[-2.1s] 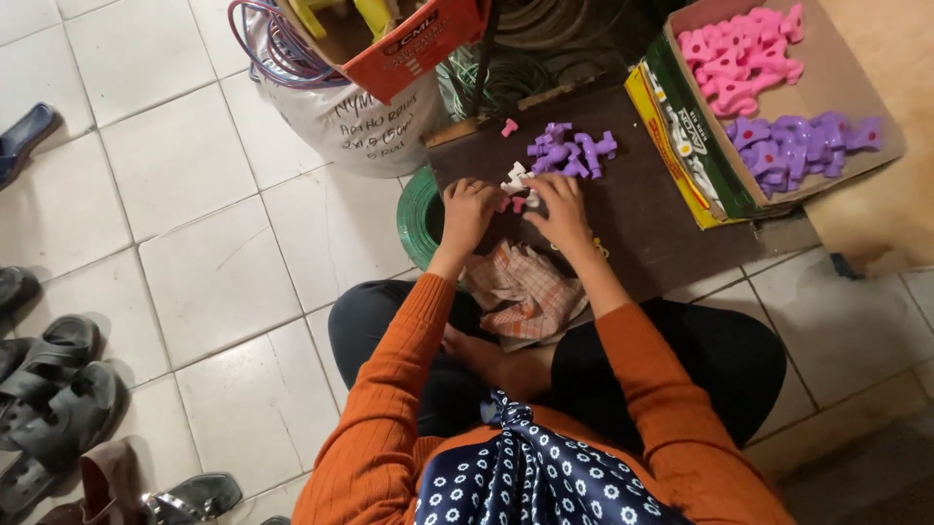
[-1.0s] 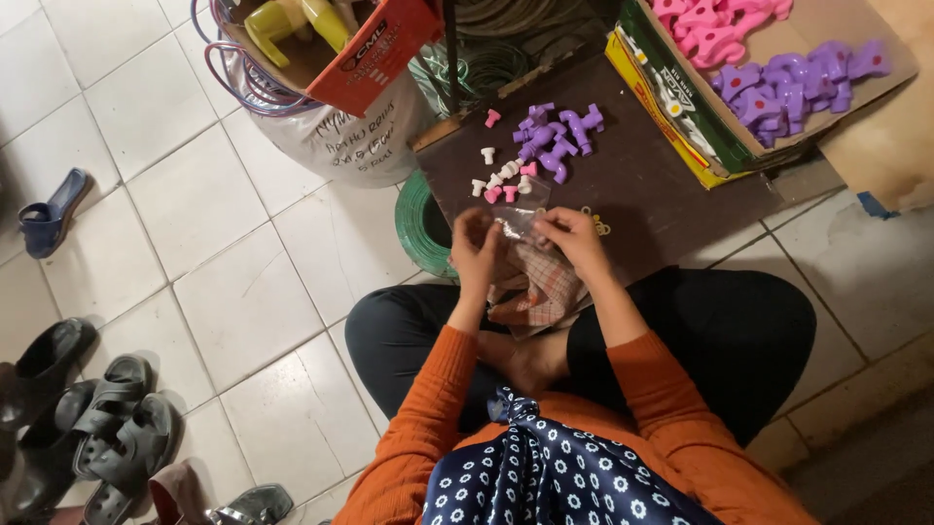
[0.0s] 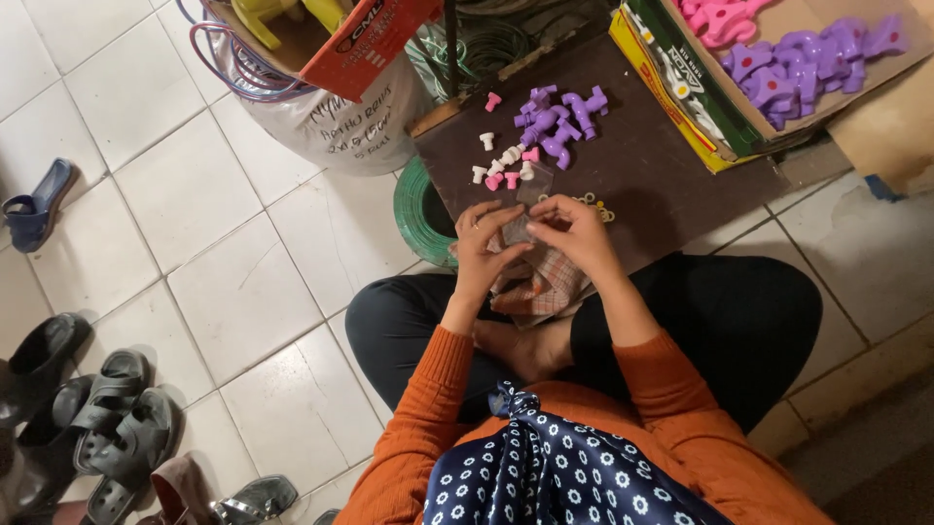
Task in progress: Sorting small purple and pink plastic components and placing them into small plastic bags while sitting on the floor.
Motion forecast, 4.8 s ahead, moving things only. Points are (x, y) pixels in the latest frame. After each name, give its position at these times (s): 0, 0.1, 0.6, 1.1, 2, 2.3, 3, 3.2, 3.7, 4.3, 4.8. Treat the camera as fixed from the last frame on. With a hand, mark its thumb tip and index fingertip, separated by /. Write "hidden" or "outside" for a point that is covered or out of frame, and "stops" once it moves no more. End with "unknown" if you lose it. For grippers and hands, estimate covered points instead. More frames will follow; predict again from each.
bunch of small cream washers: (598, 209) (598, 209) (598, 209) (598, 209) (598, 209) (598, 209) (598, 209) (598, 209) (576, 204) (590, 195) (592, 215)
left hand: (534, 244)/(521, 209) (533, 244)/(518, 210) (529, 243)/(520, 217) (515, 243)/(507, 218) (531, 248)/(512, 211) stops
right hand: (528, 227)/(530, 211) (533, 226)/(539, 210) (538, 229)/(520, 229) (560, 214)/(550, 203) (591, 196)/(592, 192) (589, 201)/(583, 187) (576, 199)/(577, 188) (570, 204)/(575, 193) (554, 217)/(560, 203) (586, 182)/(575, 178) (598, 187)/(599, 182)

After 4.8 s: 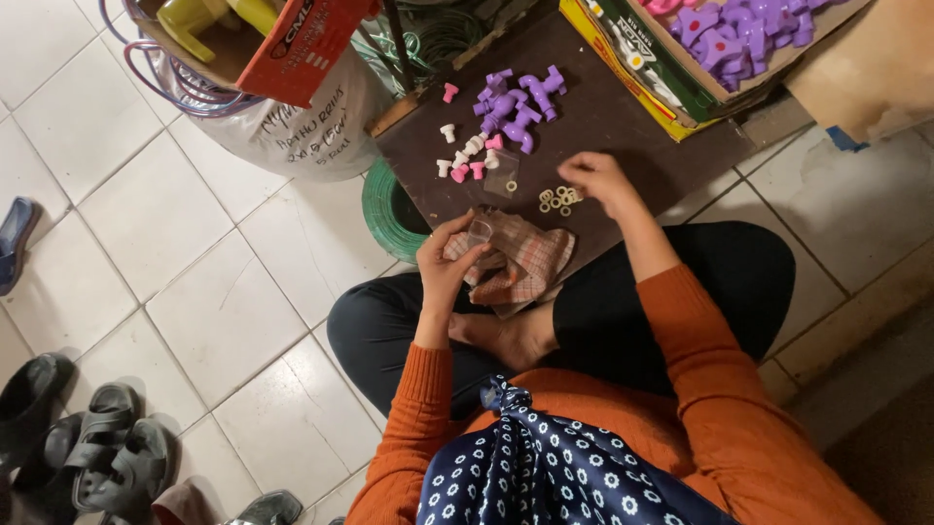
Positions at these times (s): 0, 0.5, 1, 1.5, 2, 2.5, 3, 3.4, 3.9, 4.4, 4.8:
small clear plastic bag: (479, 232) (505, 227) (530, 205) (527, 206) (524, 209) (525, 205) (523, 201) (506, 195) (509, 197) stops
bunch of small cream washers: (559, 198) (559, 198) (568, 181) (564, 181) (539, 196) (527, 209) (540, 211) stops
left hand: (492, 245)/(471, 214) (518, 239)/(502, 206) (546, 218)/(531, 185) (547, 218)/(530, 183) (548, 217)/(526, 187) (545, 215)/(523, 189) (541, 210)/(519, 184) (529, 202)/(503, 173) (531, 205)/(506, 179) (524, 209)/(499, 184) (526, 212)/(502, 186)
right hand: (560, 171)/(561, 166) (566, 203)/(572, 184) (565, 192)/(567, 171) (547, 201)/(539, 182) (546, 197)/(524, 184) (539, 180)/(501, 179) (570, 169)/(549, 144) (576, 201)/(577, 190) (575, 201)/(576, 187) (578, 180)/(566, 173) (556, 198)/(561, 184)

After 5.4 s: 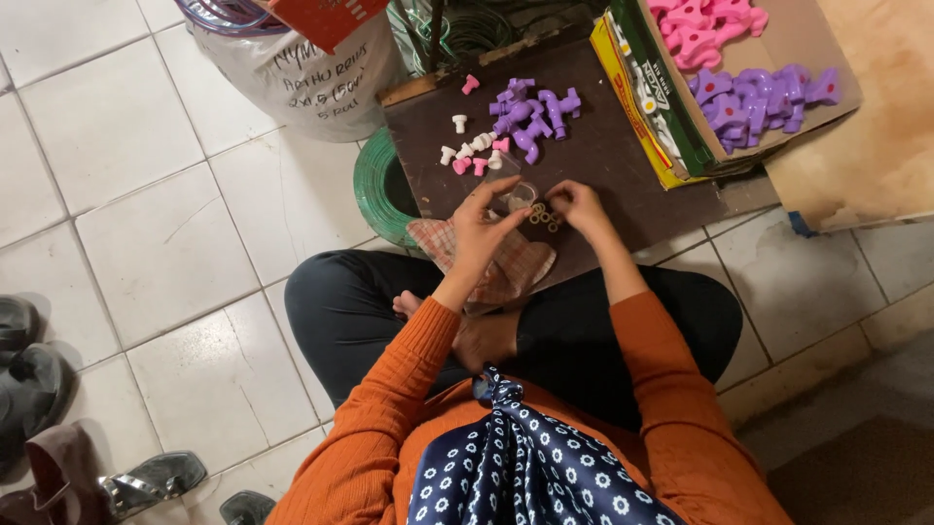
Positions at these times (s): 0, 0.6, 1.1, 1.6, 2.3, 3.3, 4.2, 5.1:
small clear plastic bag: (517, 198) (514, 198) (517, 200) (518, 201) (517, 207) (525, 208) (522, 210) (483, 188)
bunch of small cream washers: (544, 216) (544, 216) (546, 218) (556, 208) (546, 210) (527, 192) hidden (499, 204)
left hand: (536, 209)/(518, 178) (532, 210)/(513, 180) (535, 213)/(518, 183) (534, 214)/(518, 183) (534, 221)/(520, 189) (546, 216)/(527, 186) (539, 218)/(530, 183) (496, 193)/(473, 165)
right hand: (553, 200)/(547, 193) (557, 194)/(551, 180) (539, 225)/(546, 214) (533, 223)/(542, 211) (534, 222)/(535, 205) (567, 155)/(534, 158) (518, 233)/(525, 206) (515, 196)/(517, 188)

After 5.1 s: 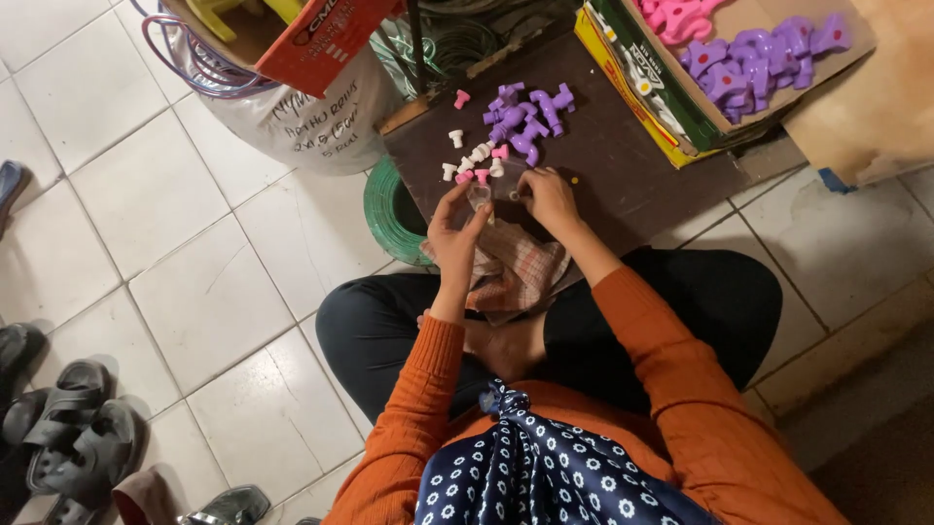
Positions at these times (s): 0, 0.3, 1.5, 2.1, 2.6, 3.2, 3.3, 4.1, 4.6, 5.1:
small clear plastic bag: (480, 200) (484, 200) (467, 194) (477, 196) (485, 197) (499, 200) (509, 201) (504, 203) (511, 224) (529, 232)
small clear plastic bag: (506, 179) (509, 176) hidden hidden hidden (526, 178) stops
left hand: (493, 202)/(467, 179) (499, 205)/(474, 182) (478, 198)/(451, 175) (491, 201)/(466, 176) (497, 203)/(472, 177) (516, 208)/(490, 182) (524, 210)/(499, 183) (519, 212)/(494, 186) (528, 233)/(505, 204) (545, 243)/(526, 214)
right hand: (521, 199)/(522, 191) (521, 192)/(516, 193) (528, 180)/(540, 157) (516, 173)/(503, 162) (510, 205)/(514, 194) (574, 205)/(567, 192) (566, 212)/(566, 199) (580, 204)/(571, 194) (561, 228)/(565, 215) (563, 228)/(564, 217)

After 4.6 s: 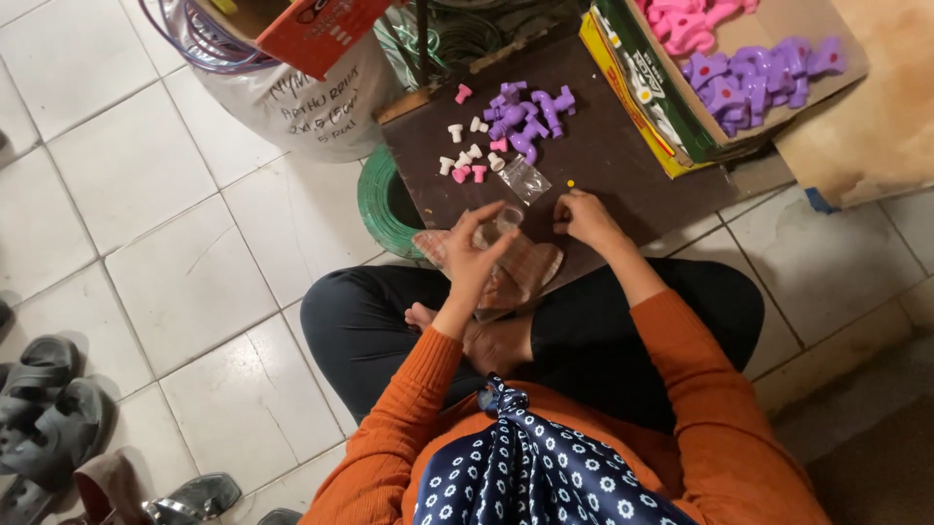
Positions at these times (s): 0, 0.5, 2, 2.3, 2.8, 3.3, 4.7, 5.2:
small clear plastic bag: (505, 222) (522, 231) (509, 214) (520, 217) (521, 209) (508, 222) (476, 226) (474, 233)
bunch of small cream washers: hidden hidden hidden hidden (525, 214) (512, 235) hidden hidden
left hand: (522, 232)/(501, 201) (538, 243)/(521, 213) (526, 239)/(492, 175) (519, 231)/(501, 173) (528, 239)/(500, 181) (519, 232)/(505, 219) (469, 209)/(466, 210) (474, 220)/(466, 216)
right hand: (552, 230)/(558, 218) (554, 231)/(556, 220) (525, 227)/(513, 209) (520, 236)/(518, 212) (530, 194)/(535, 194) (511, 212)/(515, 207) (484, 215)/(489, 208) (474, 222)/(477, 214)

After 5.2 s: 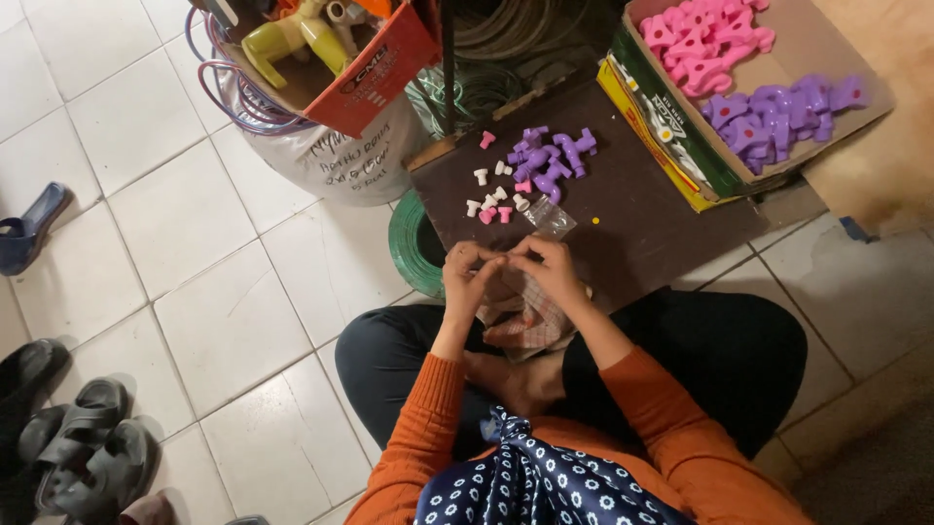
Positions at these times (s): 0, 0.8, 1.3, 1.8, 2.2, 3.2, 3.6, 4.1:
small clear plastic bag: (505, 271) (456, 165) hidden hidden hidden hidden hidden hidden
bunch of purple plastic taps: (549, 157) (549, 157) (549, 157) (549, 157) (549, 157) (517, 166) (518, 168) (525, 173)
left hand: (505, 259)/(496, 255) (442, 160)/(444, 157) (474, 144)/(470, 129) (477, 160)/(473, 141) (483, 170)/(478, 148) (513, 184)/(497, 149) (508, 189)/(494, 156) (499, 188)/(493, 190)
right hand: (505, 261)/(508, 253) (524, 209)/(520, 189) (480, 137)/(475, 126) (475, 154)/(478, 158) (508, 143)/(503, 133) (516, 154)/(520, 135) (518, 150)/(525, 126) (555, 179)/(557, 178)

